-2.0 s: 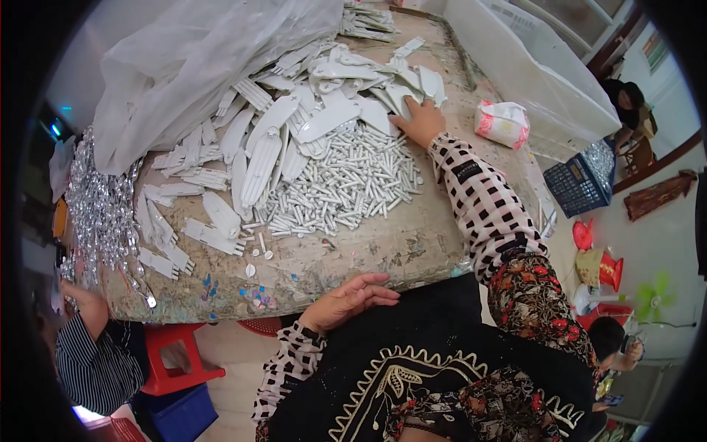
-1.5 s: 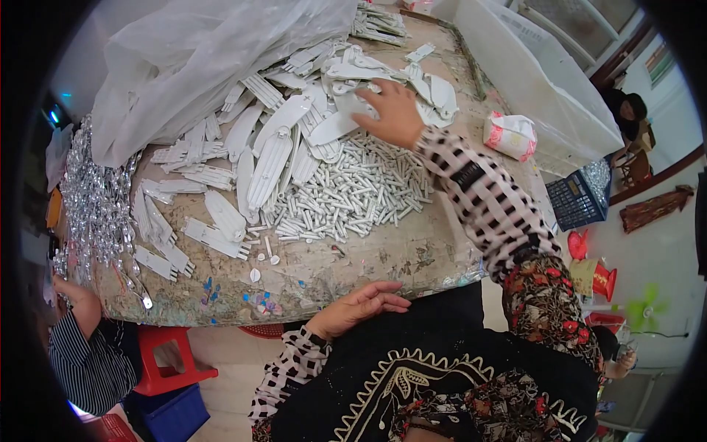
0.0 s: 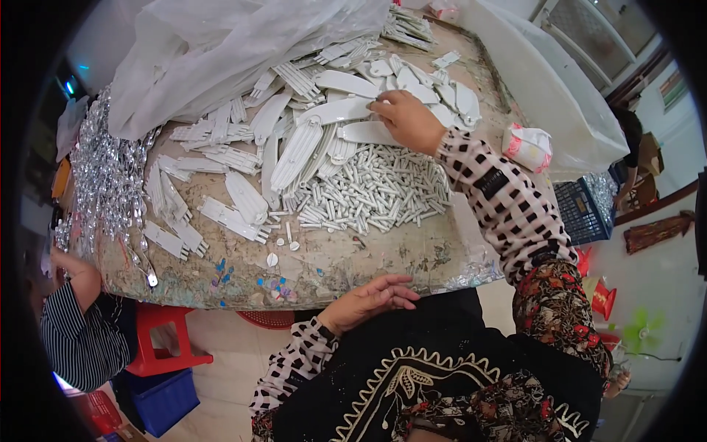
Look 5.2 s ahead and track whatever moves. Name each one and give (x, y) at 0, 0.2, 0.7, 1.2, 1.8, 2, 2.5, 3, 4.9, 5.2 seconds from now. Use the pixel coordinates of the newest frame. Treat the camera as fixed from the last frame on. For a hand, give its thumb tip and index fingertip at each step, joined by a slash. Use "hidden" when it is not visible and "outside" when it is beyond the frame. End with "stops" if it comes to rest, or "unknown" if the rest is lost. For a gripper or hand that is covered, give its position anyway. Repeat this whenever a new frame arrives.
curved white plastic cover: (296, 154) (296, 154) (269, 173) (385, 257) (406, 266) (416, 257) (430, 245) (398, 202) (417, 260) (420, 264)
flat white pronged plastic plate: (233, 220) (233, 220) (233, 220) (226, 223) (220, 221) (221, 221) (242, 230) (375, 221) (414, 253) (417, 254)
left hand: (390, 293)/(411, 282) (369, 312)/(396, 290) (270, 316)/(277, 289) (229, 239)/(226, 225) (256, 228)/(231, 224) (251, 229)/(222, 225) (264, 228)/(250, 203) (404, 178)/(411, 158) (456, 251)/(448, 201) (452, 260)/(450, 236)
right hand: (383, 119)/(372, 108) (359, 153)/(349, 142) (296, 179)/(271, 170) (402, 274)/(390, 250) (451, 289)/(442, 253) (455, 287)/(451, 248) (453, 265)/(438, 238) (446, 231)/(445, 181) (467, 241)/(464, 224) (472, 238)/(471, 224)

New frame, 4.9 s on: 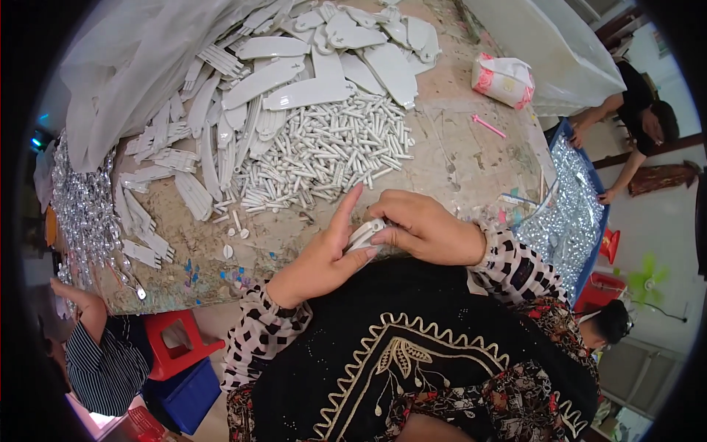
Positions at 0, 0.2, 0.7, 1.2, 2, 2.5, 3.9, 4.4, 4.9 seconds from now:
curved white plastic cover: (366, 240) (373, 241) (355, 244) (336, 226) (346, 214) (340, 221) (348, 232) (354, 226) (345, 215)
flat white pronged plastic plate: (360, 233) (368, 231) (351, 229) (329, 214) (342, 210) (337, 216) (337, 223) (340, 218) (332, 206)
small white plastic pin: hidden hidden hidden hidden (358, 196) hidden (342, 210) (344, 192) (335, 165)
left hand: (372, 249)/(356, 185) (373, 256)/(372, 224) (358, 256)/(358, 245) (340, 236)/(339, 223) (329, 235)/(325, 229) (323, 238)/(322, 234) (353, 247)/(352, 221) (359, 241)/(357, 214) (353, 217)/(348, 197)
right hand: (378, 239)/(371, 217) (390, 231)/(387, 212) (373, 218)/(368, 210) (369, 163)/(364, 156) (371, 201)/(368, 196) (362, 220)/(365, 212) (365, 222)/(356, 208) (377, 209)/(362, 175) (382, 179)/(377, 136)

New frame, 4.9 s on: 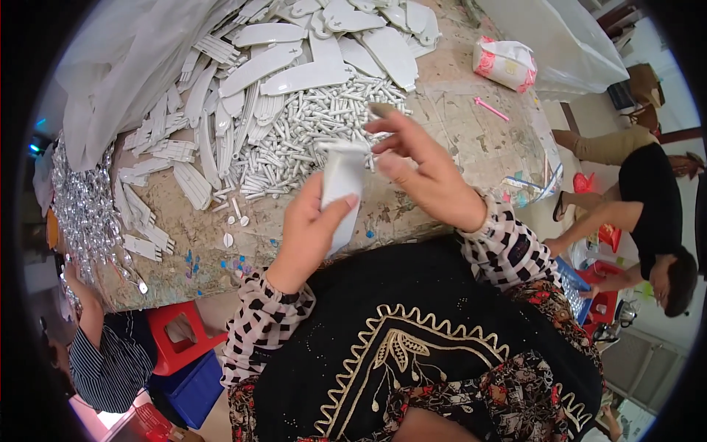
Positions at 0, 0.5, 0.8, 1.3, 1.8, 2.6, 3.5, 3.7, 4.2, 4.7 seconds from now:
curved white plastic cover: (342, 197) (392, 155) (642, 153) (523, 160) (484, 143) hidden hidden hidden hidden hidden
flat white pronged plastic plate: (329, 188) (386, 161) (643, 163) (517, 161) (480, 150) hidden hidden hidden hidden hidden
small white plastic pin: (331, 146) (356, 109) (674, 100) hidden hidden hidden hidden hidden hidden hidden
curved white plastic cover: (391, 57) (391, 57) (391, 57) (391, 57) (391, 57) (387, 48) (325, 201) (334, 245) (362, 233) (358, 230)
left hand: (351, 198)/(346, 179) (369, 151)/(370, 136) (362, 180)/(369, 172) (376, 176)/(385, 172) (367, 181)/(377, 175) (352, 195)/(361, 185) (259, 241)/(274, 249) (278, 278)/(284, 286) (142, 261)/(127, 262) (152, 235)/(144, 231)
right hand: (380, 157)/(374, 113) (418, 198)/(415, 186) (584, 168)/(583, 153) (530, 191)/(534, 190) (514, 174)/(503, 174) (387, 59)/(405, 40) (328, 225)/(292, 200) (334, 263)/(294, 245) (346, 277)/(324, 237) (335, 269)/(322, 228)

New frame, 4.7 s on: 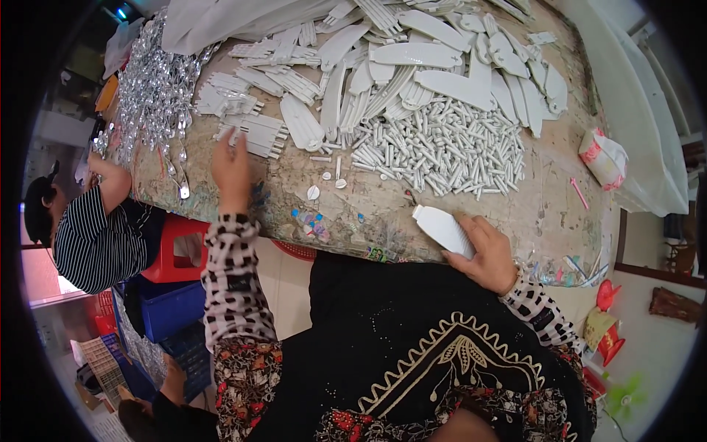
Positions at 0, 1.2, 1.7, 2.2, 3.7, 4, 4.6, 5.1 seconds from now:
curved white plastic cover: (444, 231) (468, 212) (511, 196) (482, 236) (483, 202) (498, 239) (483, 249) (457, 215)
flat white pronged plastic plate: (245, 130) (279, 110) (460, 208) (485, 218) (490, 184) (506, 232) (492, 239) (462, 206)
left hand: (250, 138)/(237, 130) (289, 144)/(254, 100) (421, 246)/(443, 166) (491, 242)/(514, 206) (504, 186)/(490, 135) (505, 249)/(512, 178) (483, 263)/(479, 247) (459, 229)/(447, 214)
right hand: (451, 255)/(460, 215) (473, 235)/(483, 198) (537, 195)/(498, 186) (500, 207)/(461, 224) (505, 230)/(523, 180) (525, 247)/(527, 228) (516, 248)/(518, 236) (498, 195)/(496, 187)

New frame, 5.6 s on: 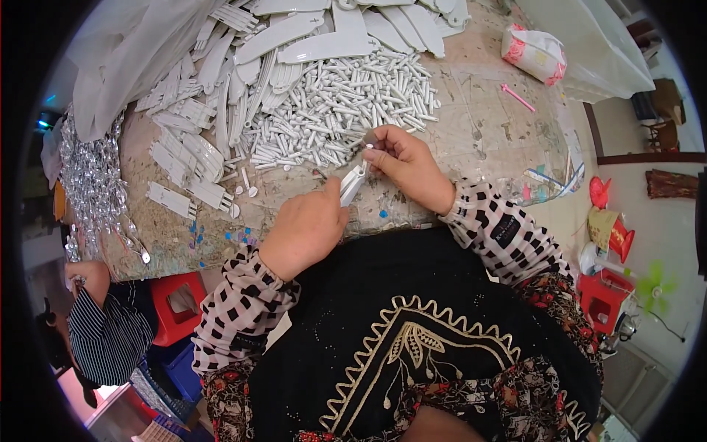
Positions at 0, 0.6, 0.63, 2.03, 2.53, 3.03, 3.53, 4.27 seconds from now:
flat white pronged plastic plate: (349, 180) (347, 185) (348, 184) (667, 210) (565, 145) hidden hidden hidden
small white plastic pin: (368, 151) (360, 176) (361, 176) hidden hidden hidden hidden hidden
curved white plastic cover: (325, 46) (325, 46) (325, 46) (325, 46) (325, 46) (325, 46) (311, 54) (384, 190)
left hand: (340, 211)/(328, 198) (336, 211)/(328, 201) (336, 211)/(329, 201) (396, 173)/(411, 174) (389, 170)/(405, 171) (381, 182)/(400, 175) (360, 213)/(377, 197) (155, 184)/(145, 186)
right hand: (367, 157)/(364, 143) (353, 163)/(353, 157) (347, 150)/(350, 146) (615, 206)/(597, 194) (571, 204)/(568, 189) unknown

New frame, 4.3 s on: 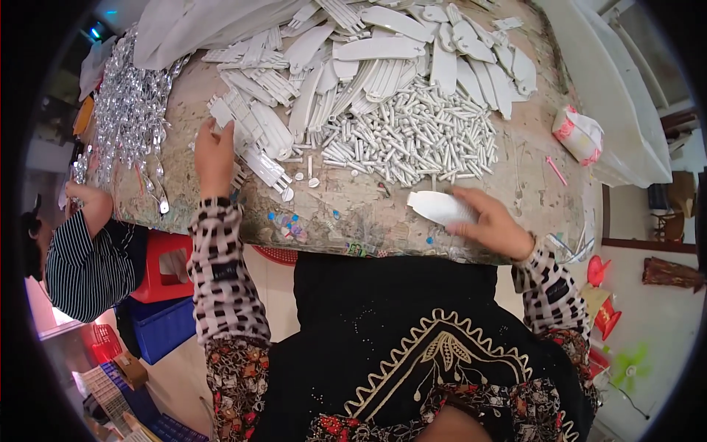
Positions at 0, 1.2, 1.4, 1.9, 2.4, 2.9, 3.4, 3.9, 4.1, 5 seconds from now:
curved white plastic cover: (444, 210) (484, 167) (469, 177) (430, 182) (432, 186) (432, 184) (444, 235) (422, 210) (418, 201) (416, 202)
flat white pronged plastic plate: (223, 117) (441, 137) (435, 132) (452, 180) (453, 192) (456, 154) (478, 218) (449, 197) (442, 190) (437, 192)
small white plastic pin: hidden hidden hidden hidden hidden hidden (473, 168) (473, 168) (467, 170) (459, 186)
left hand: (233, 124)/(217, 122) (401, 141)/(374, 92) (409, 124)/(395, 81) (438, 137)/(447, 108) (457, 161)/(450, 126) (476, 158)/(459, 119) (475, 237)/(484, 181) (445, 216)/(433, 207) (433, 210)/(424, 198) (425, 208)/(419, 197)
right hand: (453, 227)/(451, 190) (525, 163)/(480, 154) (511, 167)/(463, 164) (465, 218)/(471, 155) (465, 218)/(463, 159) (468, 203)/(481, 152) (497, 224)/(497, 207) (490, 177)/(488, 166) (481, 174)/(476, 165) (460, 191)/(462, 181)

